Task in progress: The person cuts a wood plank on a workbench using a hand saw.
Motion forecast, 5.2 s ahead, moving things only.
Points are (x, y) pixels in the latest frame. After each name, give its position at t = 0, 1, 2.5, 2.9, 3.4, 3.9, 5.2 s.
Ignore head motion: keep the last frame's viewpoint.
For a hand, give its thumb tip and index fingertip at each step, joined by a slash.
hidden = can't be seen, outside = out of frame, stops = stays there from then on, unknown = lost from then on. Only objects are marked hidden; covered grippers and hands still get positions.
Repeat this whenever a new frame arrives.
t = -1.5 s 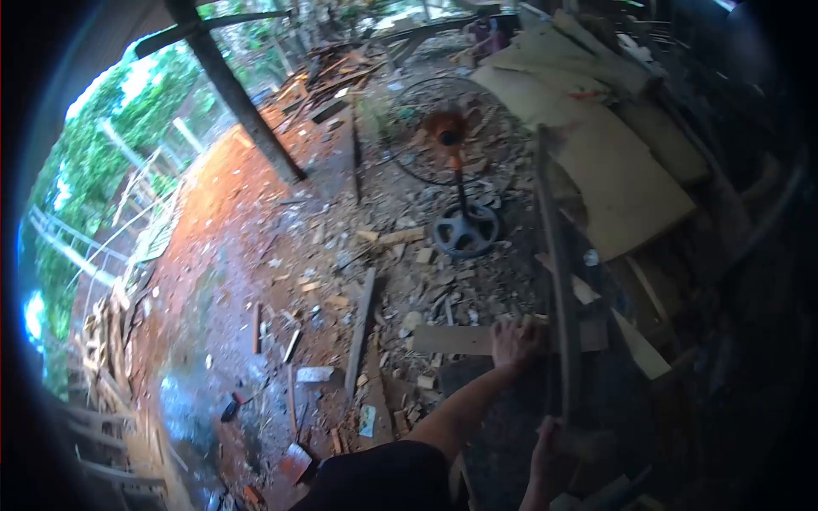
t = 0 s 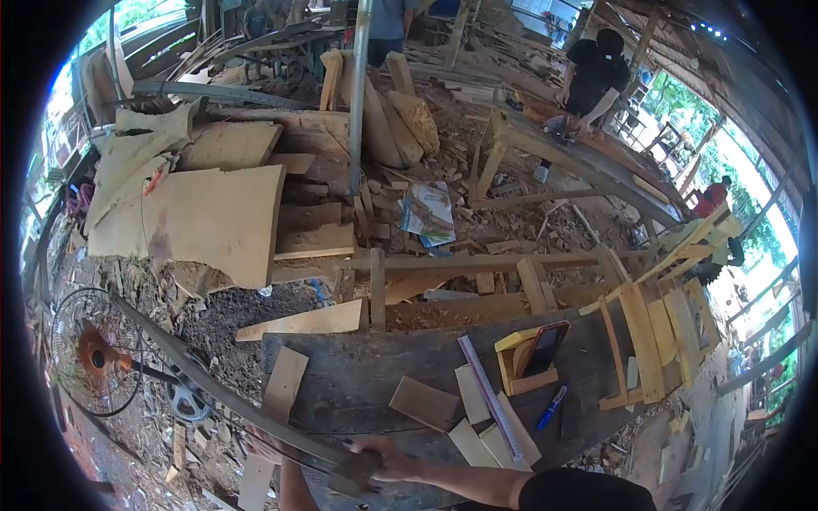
wooden frame saw: (217, 393) (220, 397) (271, 387) (264, 386) (247, 406) (220, 388) (229, 388)
left hand: (270, 422)/(256, 415) (271, 418)/(258, 411) (256, 413)/(257, 417) (255, 413)/(258, 417) (270, 422)/(255, 417) (271, 416)/(254, 411) (267, 415)/(261, 416)
right hand: (356, 468)/(355, 454) (366, 478)/(365, 464) (371, 462)/(377, 465) (382, 467)/(386, 470) (380, 469)/(375, 465) (353, 475)/(356, 462) (370, 475)/(370, 475)

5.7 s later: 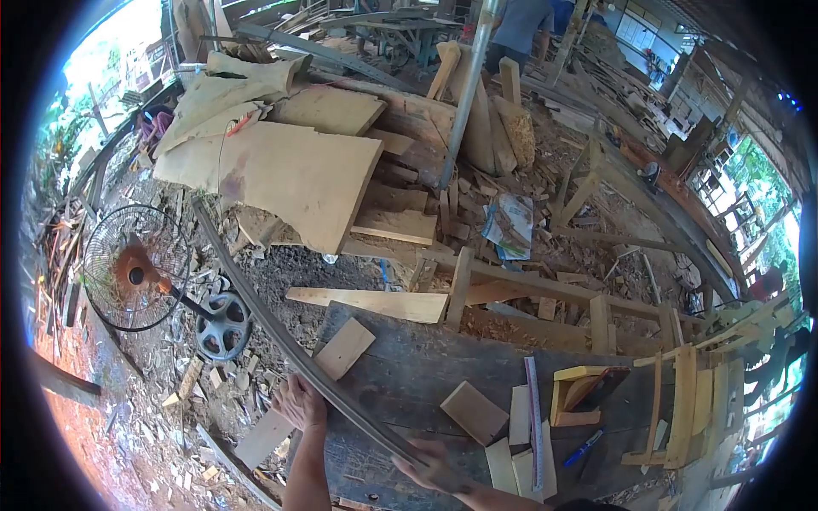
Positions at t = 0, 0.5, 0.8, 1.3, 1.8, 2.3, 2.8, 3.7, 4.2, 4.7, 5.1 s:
wooden frame saw: (294, 355) (279, 357) (298, 361) (321, 357) (319, 346) (311, 346) (290, 333) (276, 326) (277, 322) (277, 328) (285, 330)
right hand: (401, 458)/(399, 459) (397, 463)/(401, 458) (422, 455)/(420, 473) (416, 460)/(413, 463) (406, 460)/(408, 462) (396, 450)/(401, 456) (393, 448)/(394, 449) (380, 449)/(384, 442) (379, 444)/(383, 444) (370, 448)/(375, 444) (380, 448)/(386, 444)

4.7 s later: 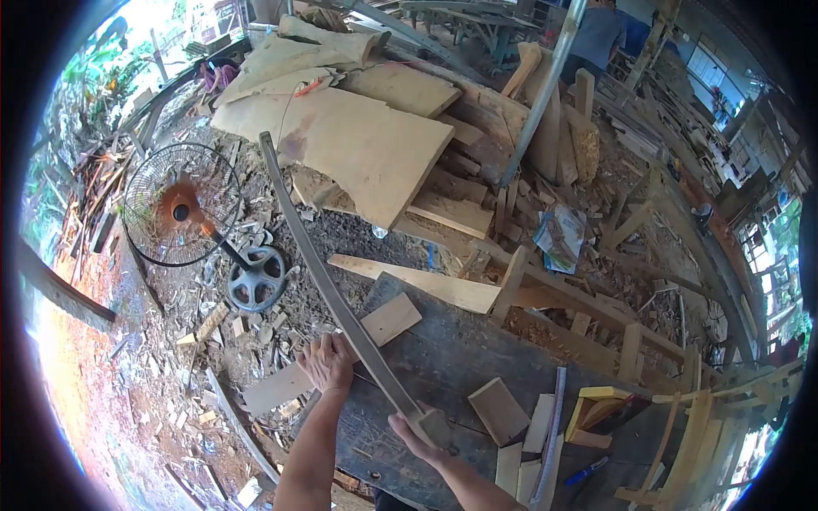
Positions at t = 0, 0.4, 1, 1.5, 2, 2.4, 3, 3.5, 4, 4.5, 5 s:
wooden frame saw: (326, 287) (332, 291) (329, 299) (335, 302) (335, 307) (327, 291) (338, 318) (344, 318) (343, 318) (349, 321) (362, 321)
right hand: (392, 426)/(397, 423) (400, 428)/(406, 425) (409, 436)/(417, 435) (415, 437)/(412, 437) (426, 442)/(426, 440) (405, 434)/(411, 427) (425, 440)/(424, 440) (424, 444)/(430, 440) (435, 441)/(432, 439) (429, 447)/(433, 447) (439, 447)/(442, 451)

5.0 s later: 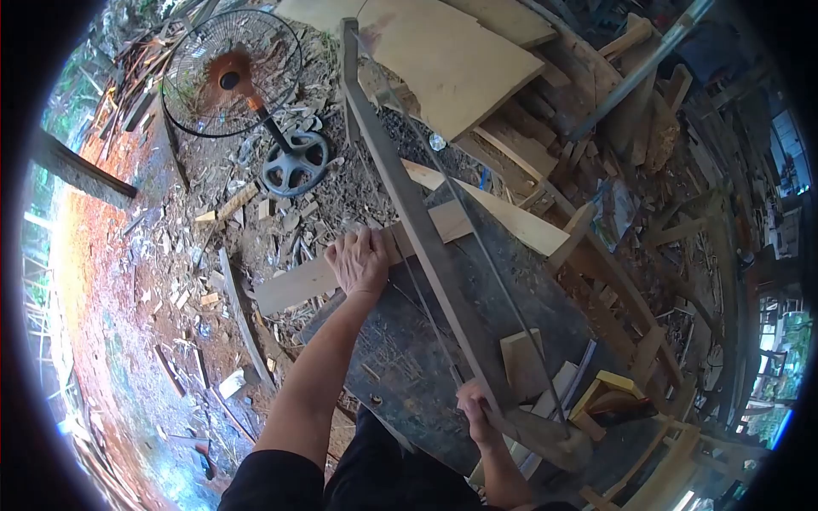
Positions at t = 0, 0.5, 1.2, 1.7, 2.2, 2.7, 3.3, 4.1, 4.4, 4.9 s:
wooden frame saw: (418, 224) (420, 223) (399, 188) (406, 192) (412, 201) (417, 209) (409, 209) (414, 204) (401, 170) (393, 173)
right hand: (461, 390)/(461, 395) (459, 392)/(459, 398) (430, 343)/(432, 349) (439, 350)/(440, 359) (449, 360)/(447, 366) (439, 363)/(442, 372) (451, 389)/(450, 394) (447, 375)/(446, 380) (440, 348)/(439, 353) (433, 355)/(434, 361)

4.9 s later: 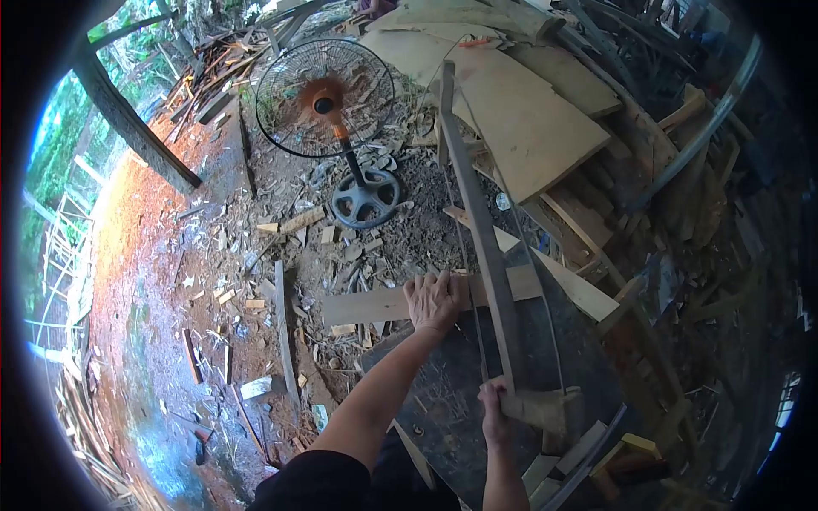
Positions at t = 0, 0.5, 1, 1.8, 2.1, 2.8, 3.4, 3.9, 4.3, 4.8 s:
wooden frame saw: (482, 230) (486, 242) (490, 256) (488, 236) (489, 264) (478, 239) (492, 259) (494, 262) (481, 259) (465, 263)
right hand: (488, 395)/(487, 401) (493, 404)/(490, 407) (492, 402)/(490, 408) (488, 390)/(486, 397) (496, 422)/(491, 427) (485, 379)/(484, 387) (497, 419)/(497, 422) (493, 417)/(493, 420) (488, 405)/(488, 411) (492, 405)/(492, 411)

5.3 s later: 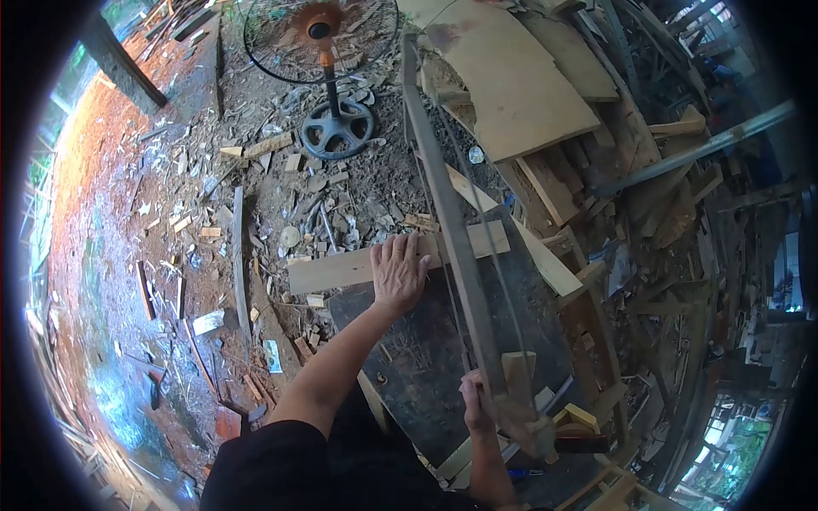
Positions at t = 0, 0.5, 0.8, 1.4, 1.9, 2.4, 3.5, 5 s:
wooden frame saw: (451, 224) (462, 234) (456, 251) (458, 257) (474, 245) (472, 226) (470, 227) (466, 215)
left hand: (423, 257)/(413, 233) (420, 251)/(412, 245) stops
right hand: (466, 383)/(465, 387) (467, 388)/(466, 392) (458, 392)/(453, 396) (457, 396)/(453, 399) (462, 382)/(460, 387) (462, 364)/(460, 369) (460, 369)/(456, 373) (465, 369)/(456, 374)

